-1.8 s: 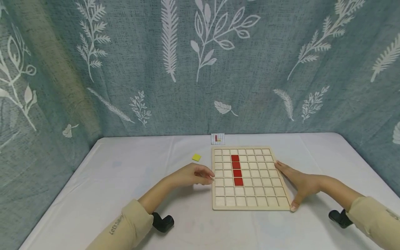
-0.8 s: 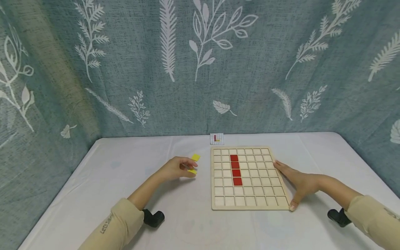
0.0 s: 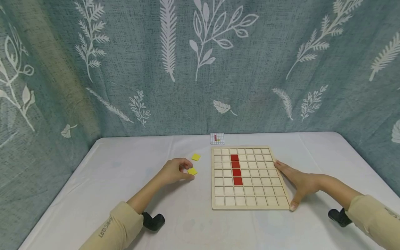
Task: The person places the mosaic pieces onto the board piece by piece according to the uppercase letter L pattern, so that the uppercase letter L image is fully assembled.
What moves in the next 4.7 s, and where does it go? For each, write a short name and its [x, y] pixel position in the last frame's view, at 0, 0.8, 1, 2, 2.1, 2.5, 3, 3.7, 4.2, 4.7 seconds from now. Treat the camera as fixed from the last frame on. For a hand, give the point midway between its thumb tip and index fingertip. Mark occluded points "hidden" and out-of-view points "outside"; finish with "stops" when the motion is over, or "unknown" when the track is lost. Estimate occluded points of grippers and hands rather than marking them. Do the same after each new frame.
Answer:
yellow square mosaic tile: [193, 172] [192, 173] [192, 173] [192, 173] [192, 173] [191, 175] [199, 176] [235, 174] [245, 179] [248, 180]
left hand: [186, 171] [186, 172] [185, 173] [185, 173] [185, 173] [184, 176] [192, 176] [227, 174] [237, 178] [240, 179]

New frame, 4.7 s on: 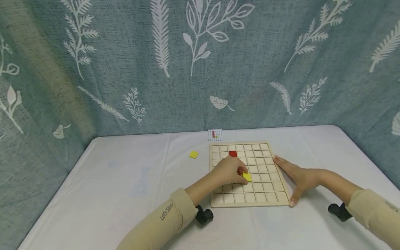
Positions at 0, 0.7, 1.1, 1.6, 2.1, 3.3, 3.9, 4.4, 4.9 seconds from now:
left hand: [239, 176] [239, 177] [246, 177] [237, 177] [213, 172] [187, 157] [185, 152] [187, 155] [186, 160]

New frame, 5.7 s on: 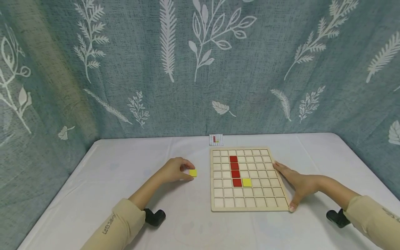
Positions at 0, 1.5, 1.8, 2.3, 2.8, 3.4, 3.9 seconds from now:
yellow square mosaic tile: [193, 173] [206, 168] [216, 168] [226, 170] [240, 174] [254, 174] [257, 176]
left hand: [187, 172] [200, 168] [209, 169] [220, 170] [233, 174] [246, 175] [249, 176]

